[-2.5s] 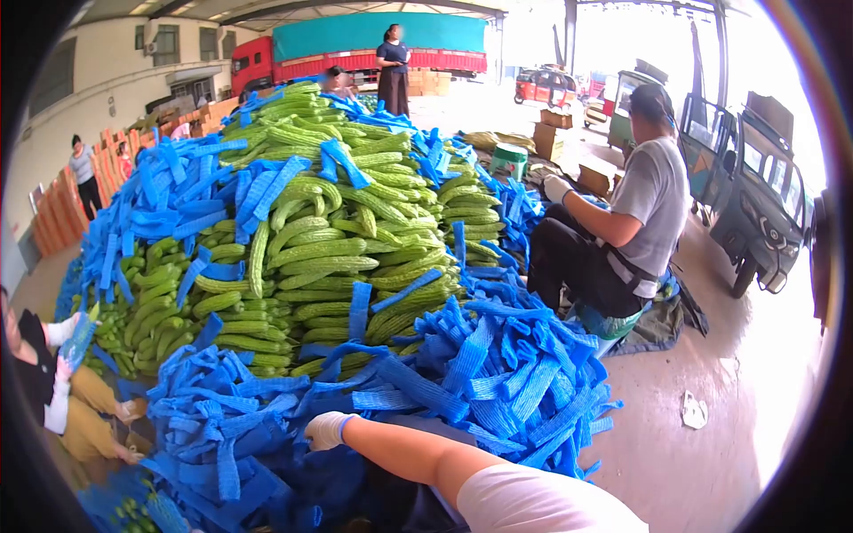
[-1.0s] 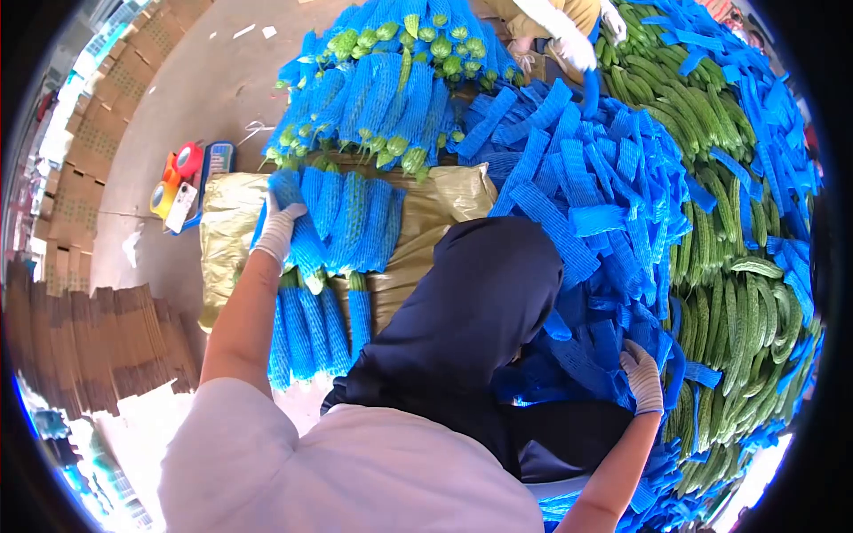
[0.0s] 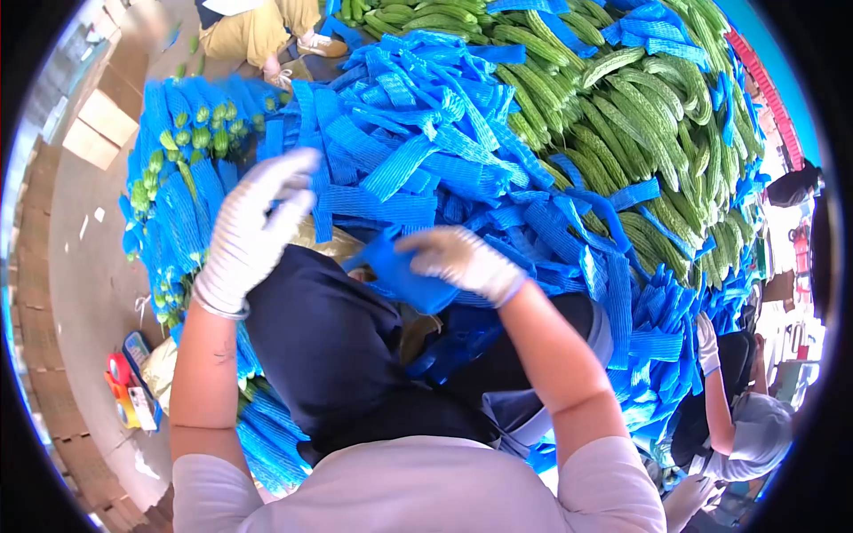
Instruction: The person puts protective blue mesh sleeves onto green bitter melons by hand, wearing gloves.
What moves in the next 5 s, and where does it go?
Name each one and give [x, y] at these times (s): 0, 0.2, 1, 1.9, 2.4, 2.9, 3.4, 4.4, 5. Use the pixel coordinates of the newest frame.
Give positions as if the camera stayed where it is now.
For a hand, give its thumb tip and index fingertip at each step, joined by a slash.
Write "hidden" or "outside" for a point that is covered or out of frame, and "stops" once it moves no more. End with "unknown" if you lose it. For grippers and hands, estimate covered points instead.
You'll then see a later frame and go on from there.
blue mesh sleeve: [404, 273] [510, 141] [546, 155] [534, 167] [518, 166] [513, 178] [472, 188] [470, 223] [436, 197]
green bitter melon: hidden hidden hidden hidden hidden hidden hidden [574, 155] [560, 171]
left hand: [307, 201]/[312, 169] [474, 237]/[470, 208] [530, 174]/[535, 171] [548, 217]/[559, 201] [498, 177]/[506, 175] [544, 137]/[560, 130] [510, 137]/[488, 122] [531, 166]/[531, 179] [485, 144]/[487, 139]
right hand: [419, 270]/[407, 251] [536, 167]/[527, 145] [556, 177]/[543, 152] [540, 182]/[540, 177] [528, 194]/[526, 191] [472, 295]/[463, 288] [605, 202]/[602, 205] [563, 165]/[591, 148] [568, 181]/[572, 172]

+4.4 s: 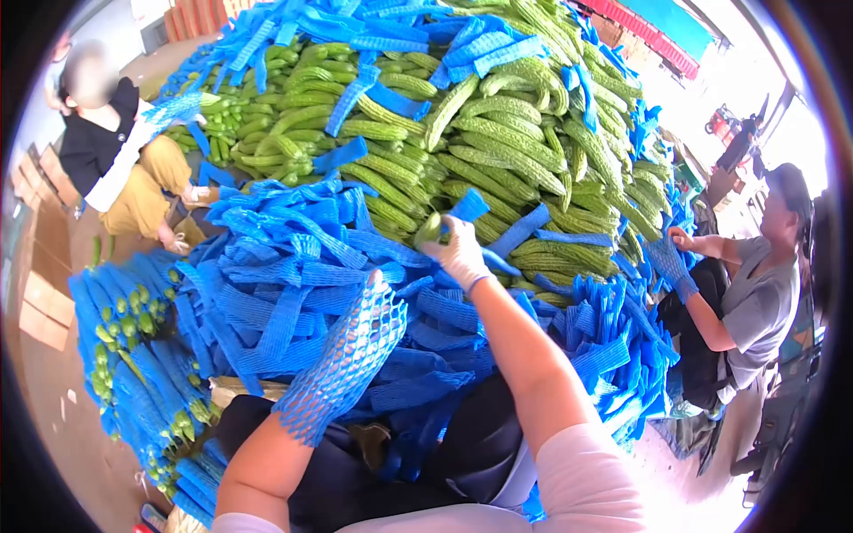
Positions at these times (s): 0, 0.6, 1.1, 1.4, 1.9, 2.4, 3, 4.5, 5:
blue mesh sleeve: [344, 360] [300, 356] [342, 381] [348, 372] [378, 297] [364, 361] [192, 445] hidden hidden
green bitter melon: [433, 232] [428, 253] [452, 243] [407, 291] [370, 311] [356, 348] [196, 448] hidden hidden
blue mesh sleeve: hidden hidden hidden hidden hidden hidden hidden [315, 346] [378, 313]
left hand: [374, 286]/[388, 290] [315, 296]/[327, 278] [405, 343]/[383, 286] [392, 344]/[391, 308] [373, 374]/[350, 333] [345, 341]/[340, 316] [148, 421]/[185, 398] [315, 344]/[316, 348] [357, 308]/[358, 310]
right hand: [426, 248]/[448, 215] [437, 260]/[440, 247] [406, 323]/[383, 280] [385, 316]/[380, 319] [441, 263]/[436, 265] [379, 359]/[350, 331] [395, 356]/[332, 341] [331, 366]/[322, 320] [388, 316]/[370, 293]

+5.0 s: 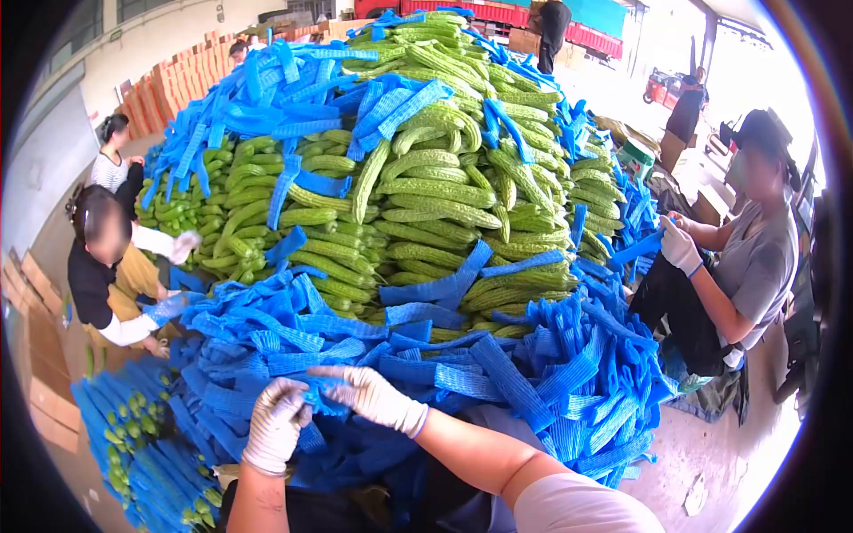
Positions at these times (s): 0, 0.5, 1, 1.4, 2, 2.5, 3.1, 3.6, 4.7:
blue mesh sleeve: [317, 392] [319, 382] [292, 382] [283, 410] [292, 423] [305, 433] [274, 441] [247, 446] [322, 388]
green bitter melon: hidden hidden hidden hidden [511, 296] [502, 311] [398, 364] [347, 376] [318, 394]
left hand: [296, 391]/[299, 392] [349, 425]/[344, 402] [289, 392]/[298, 380] [305, 380]/[306, 353] [318, 383]/[295, 350] [345, 404]/[322, 362] [324, 432]/[308, 374] [294, 420]/[292, 400] [283, 433]/[282, 407]
right hand: [326, 393]/[310, 375] [326, 382]/[327, 374] [301, 416]/[298, 411] [298, 476]/[294, 479] [545, 290]/[551, 278] [536, 323]/[537, 303] [459, 371]/[440, 376] [378, 354]/[376, 363] [359, 340]/[363, 344]

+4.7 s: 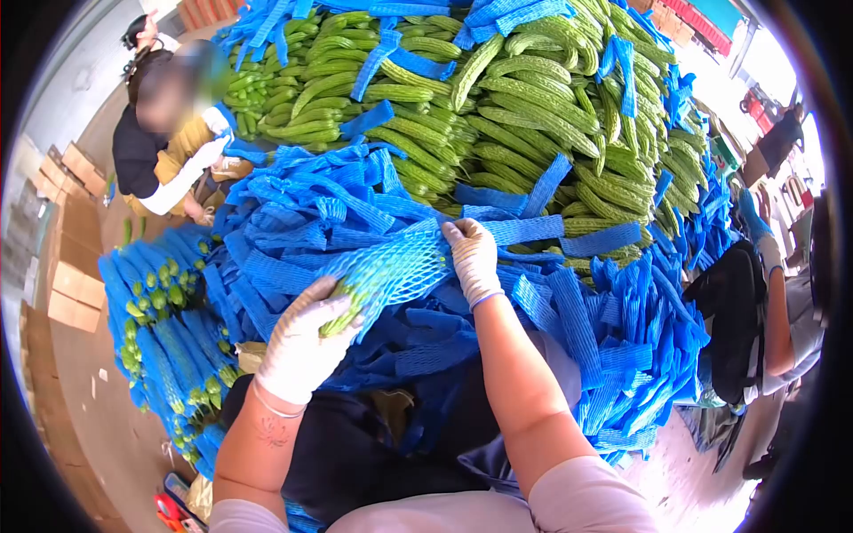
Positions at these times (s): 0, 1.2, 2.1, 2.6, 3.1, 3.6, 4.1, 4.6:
blue mesh sleeve: [393, 269] [411, 334] [337, 317] [189, 455] [208, 487] [213, 490] [232, 485] hidden
green bitter melon: [380, 277] [385, 283] [338, 304] [189, 452] [207, 485] [212, 489] [231, 483] hidden
left hand: [339, 314]/[345, 282] [372, 330]/[361, 315] [311, 278]/[335, 266] [191, 446]/[176, 443] [214, 482]/[190, 482] [222, 495]/[199, 492] [223, 485]/[216, 481] [181, 441]/[167, 425]
right hand: [443, 225]/[444, 231] [412, 272]/[382, 269] [385, 288]/[379, 258] [390, 271]/[389, 259] [424, 268]/[425, 260] [463, 272]/[471, 253] [379, 306]/[386, 287] [303, 326]/[311, 313]

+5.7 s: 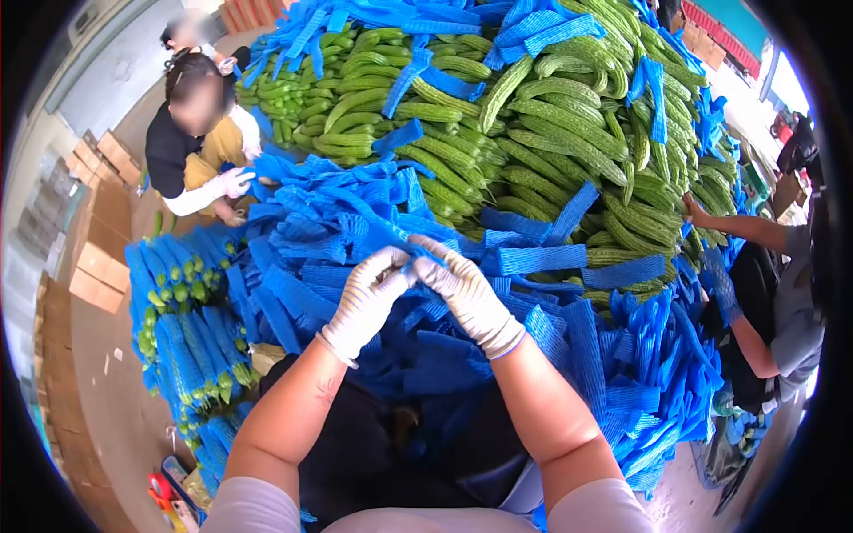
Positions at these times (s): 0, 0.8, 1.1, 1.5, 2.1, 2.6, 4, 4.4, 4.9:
blue mesh sleeve: [393, 240] [363, 293] [367, 306] [381, 294] [395, 265] [371, 260] [342, 307] [325, 309] [338, 339]
left hand: [410, 272]/[408, 271] [324, 295]/[335, 291] [347, 303]/[355, 307] [340, 308]/[346, 309] [394, 320]/[398, 293] [349, 288]/[354, 276] [390, 290]/[407, 264] [371, 259]/[372, 232] [382, 283]/[376, 281]
right hand: [423, 261]/[417, 239] [392, 267]/[382, 259] [372, 312]/[367, 275] [406, 273]/[399, 264] [399, 272]/[408, 259] [382, 280]/[384, 272] [328, 416]/[322, 406] [411, 312]/[402, 300] [535, 197]/[538, 196]

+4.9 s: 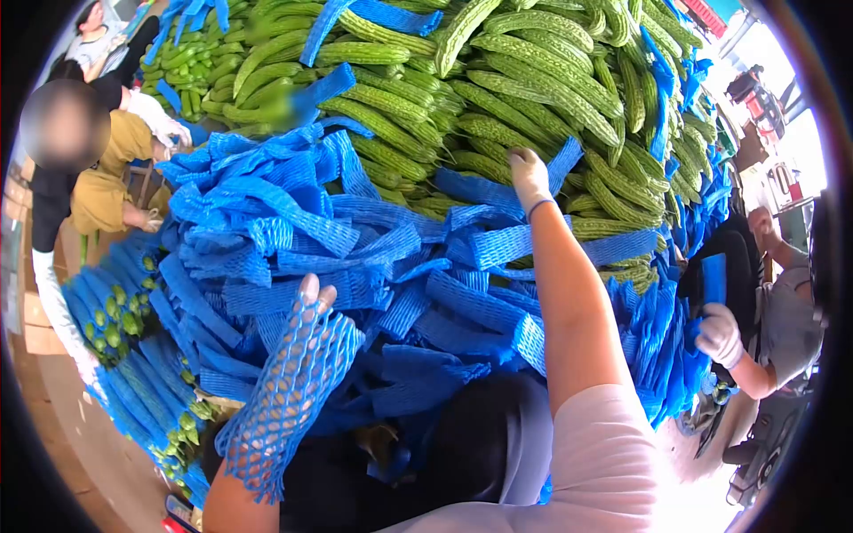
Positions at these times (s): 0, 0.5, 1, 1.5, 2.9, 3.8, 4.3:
blue mesh sleeve: [289, 393] [282, 395] [262, 413] [270, 370] [320, 406] [288, 439] [186, 516]
green bitter melon: [482, 167] [495, 180] [483, 283] [367, 289] [305, 418] [296, 442] [188, 517]
left hand: [325, 310]/[317, 302] [322, 326]/[311, 301] [340, 392]/[329, 350] [316, 318]/[293, 287] [305, 511]/[267, 446] [219, 435]/[260, 405] [167, 505]/[156, 494]
right hand: [510, 159]/[511, 155] [508, 212]/[529, 202] [599, 372]/[569, 335] [323, 387]/[345, 305] [404, 282]/[406, 275] [390, 477]/[341, 398] [367, 423]/[365, 328]

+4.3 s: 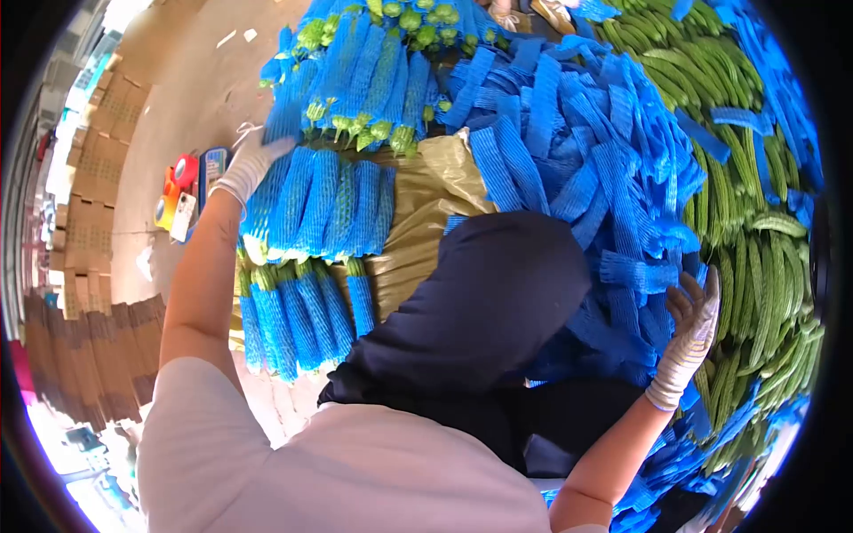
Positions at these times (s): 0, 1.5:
blue mesh sleeve: [273, 167] [244, 208]
green bitter melon: [273, 169] [244, 210]
left hand: [295, 136]/[284, 121] [240, 238]/[235, 230]
right hand: [716, 303]/[709, 271] [668, 311]/[674, 293]

